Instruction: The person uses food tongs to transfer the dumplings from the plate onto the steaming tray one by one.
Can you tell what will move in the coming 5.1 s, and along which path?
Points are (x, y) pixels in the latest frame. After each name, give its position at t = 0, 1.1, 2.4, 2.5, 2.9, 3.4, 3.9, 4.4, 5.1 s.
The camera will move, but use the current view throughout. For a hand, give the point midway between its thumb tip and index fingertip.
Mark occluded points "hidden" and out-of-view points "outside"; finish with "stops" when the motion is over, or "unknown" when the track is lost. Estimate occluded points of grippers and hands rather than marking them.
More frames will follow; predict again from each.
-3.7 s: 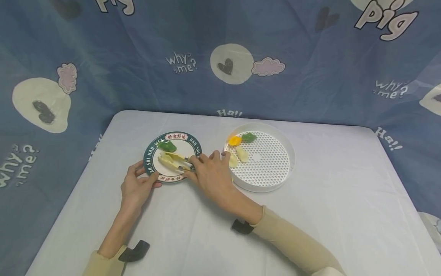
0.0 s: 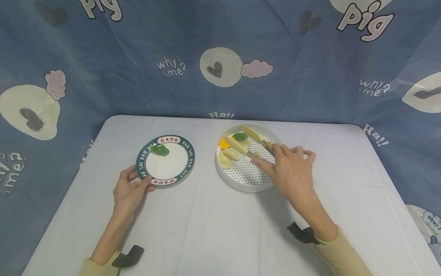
yellow-tipped food tongs: (258, 150) (225, 155) (182, 154) (181, 154) (179, 155) (181, 156) (192, 155) (219, 152) (257, 153)
green dumpling: (159, 150) (159, 150) (159, 150) (159, 150) (159, 150) (160, 150) (170, 150) (194, 142) (233, 140)
right hand: (255, 153) (224, 161) (183, 157) (182, 158) (180, 158) (182, 158) (193, 160) (218, 156) (256, 158)

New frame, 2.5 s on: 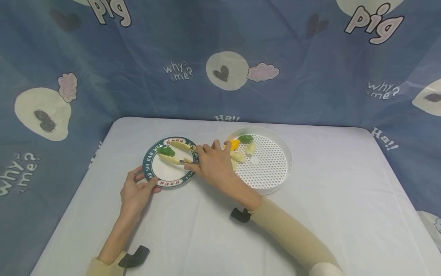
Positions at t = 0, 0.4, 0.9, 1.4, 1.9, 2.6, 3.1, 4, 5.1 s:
yellow-tipped food tongs: (187, 156) (185, 157) (187, 157) (198, 157) (225, 154) (263, 156) (264, 155) (229, 159) (198, 177)
green dumpling: (166, 151) (165, 152) (167, 152) (176, 152) (200, 144) (239, 143) (245, 150) stops
right hand: (187, 159) (186, 160) (187, 160) (198, 161) (224, 158) (261, 161) (262, 160) (229, 163) (199, 182)

